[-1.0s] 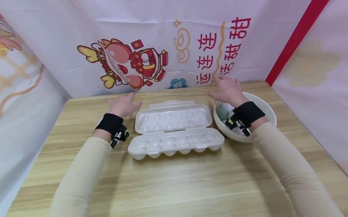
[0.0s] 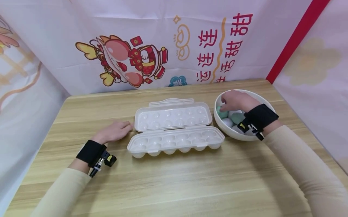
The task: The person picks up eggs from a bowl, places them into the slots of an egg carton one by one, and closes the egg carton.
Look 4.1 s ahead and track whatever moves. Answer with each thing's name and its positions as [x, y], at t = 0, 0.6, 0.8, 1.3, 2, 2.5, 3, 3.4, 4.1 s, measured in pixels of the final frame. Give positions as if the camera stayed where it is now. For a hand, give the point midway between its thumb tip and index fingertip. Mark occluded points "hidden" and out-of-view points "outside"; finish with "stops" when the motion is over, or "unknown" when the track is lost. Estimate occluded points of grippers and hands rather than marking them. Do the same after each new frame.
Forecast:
green egg: [222, 112] [220, 110] [220, 109] [220, 109] [220, 109] [219, 109] [219, 108] [219, 107] [209, 101]
left hand: [130, 130] [133, 138] [134, 138] [134, 139] [133, 140] stops
right hand: [218, 107] [218, 111] [218, 111] [217, 111] [216, 111] [216, 111] [218, 110] [218, 109] [208, 103]

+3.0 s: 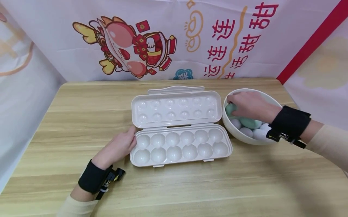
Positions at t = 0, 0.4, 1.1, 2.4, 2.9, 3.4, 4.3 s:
green egg: [231, 110] [232, 108] [223, 101] [167, 125] [158, 132] [146, 142] [142, 145]
right hand: [228, 110] [229, 110] [220, 103] [165, 125] [156, 132] [146, 137] [141, 140]

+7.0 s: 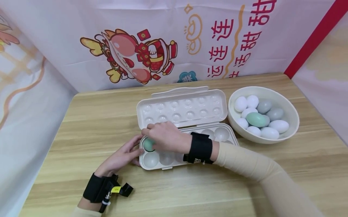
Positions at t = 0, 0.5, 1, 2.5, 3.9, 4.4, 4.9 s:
right hand: [147, 141] [152, 131] [168, 119] [233, 97] [248, 115] [246, 115] [247, 113]

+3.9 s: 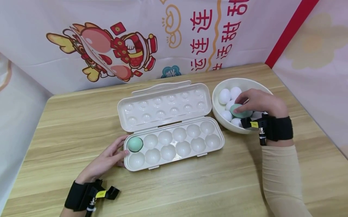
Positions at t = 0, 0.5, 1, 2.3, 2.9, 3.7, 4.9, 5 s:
green egg: [241, 111] [239, 110] [238, 108] [231, 101] [223, 102] [214, 104] [185, 114] [183, 116]
right hand: [231, 108] [230, 109] [230, 106] [224, 99] [217, 101] [208, 104] [181, 114] [178, 115]

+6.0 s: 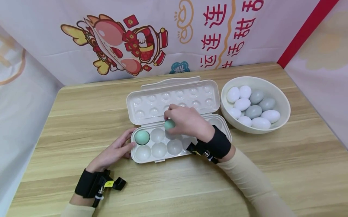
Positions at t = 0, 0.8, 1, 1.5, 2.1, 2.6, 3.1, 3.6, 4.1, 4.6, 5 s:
green egg: [171, 125] [159, 134] stops
right hand: [166, 127] [154, 134] [155, 134] [152, 136] [152, 136] [159, 131] [162, 125] [168, 118] [173, 113] [180, 109] [186, 105]

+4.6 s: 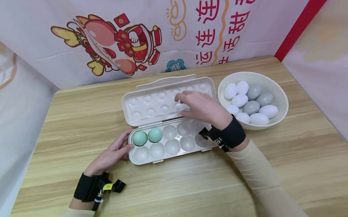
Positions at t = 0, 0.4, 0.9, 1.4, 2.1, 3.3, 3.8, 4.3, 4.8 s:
right hand: [176, 108] [181, 104] [187, 100] [195, 98] [205, 94] [228, 90] [235, 90] [238, 94] [240, 99]

